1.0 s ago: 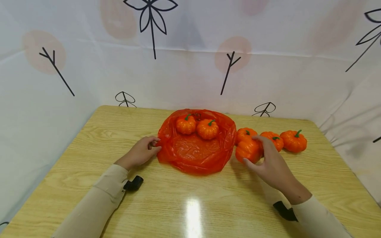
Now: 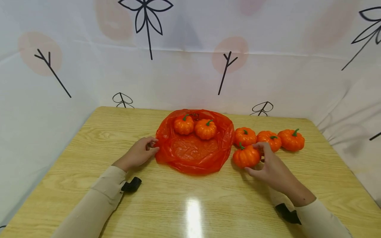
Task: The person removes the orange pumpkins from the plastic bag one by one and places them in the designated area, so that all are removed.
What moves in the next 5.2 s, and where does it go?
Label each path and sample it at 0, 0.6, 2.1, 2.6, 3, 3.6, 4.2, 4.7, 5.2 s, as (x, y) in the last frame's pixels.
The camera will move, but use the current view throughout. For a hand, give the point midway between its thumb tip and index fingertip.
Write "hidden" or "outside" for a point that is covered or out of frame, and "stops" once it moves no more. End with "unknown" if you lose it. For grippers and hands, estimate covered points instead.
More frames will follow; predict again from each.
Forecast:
right hand: (256, 158) (259, 164) (224, 136) (213, 127) (209, 124) (208, 129) (206, 133) stops

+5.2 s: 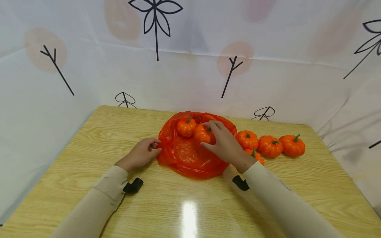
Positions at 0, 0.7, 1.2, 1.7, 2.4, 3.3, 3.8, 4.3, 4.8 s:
small orange pumpkin: (204, 134) (220, 139) (232, 141) (247, 144) (265, 147) (276, 152) (279, 155) (278, 159) (277, 160)
right hand: (207, 135) (222, 141) (237, 145) (252, 146) (269, 148) (281, 151) (283, 155) (279, 158) (280, 159)

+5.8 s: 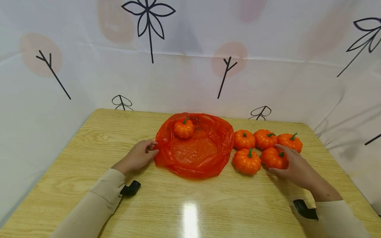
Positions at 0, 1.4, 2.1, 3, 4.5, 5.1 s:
right hand: (278, 158) (248, 140) (220, 135) (202, 130) (188, 127) (186, 128)

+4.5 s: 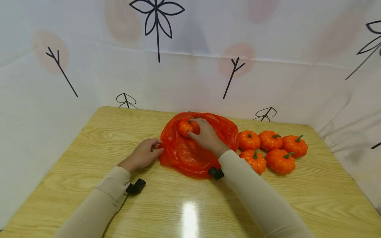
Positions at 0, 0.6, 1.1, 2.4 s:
small orange pumpkin: (188, 128) (187, 128) (188, 130) (215, 155)
right hand: (193, 127) (191, 128) (194, 132) (222, 159)

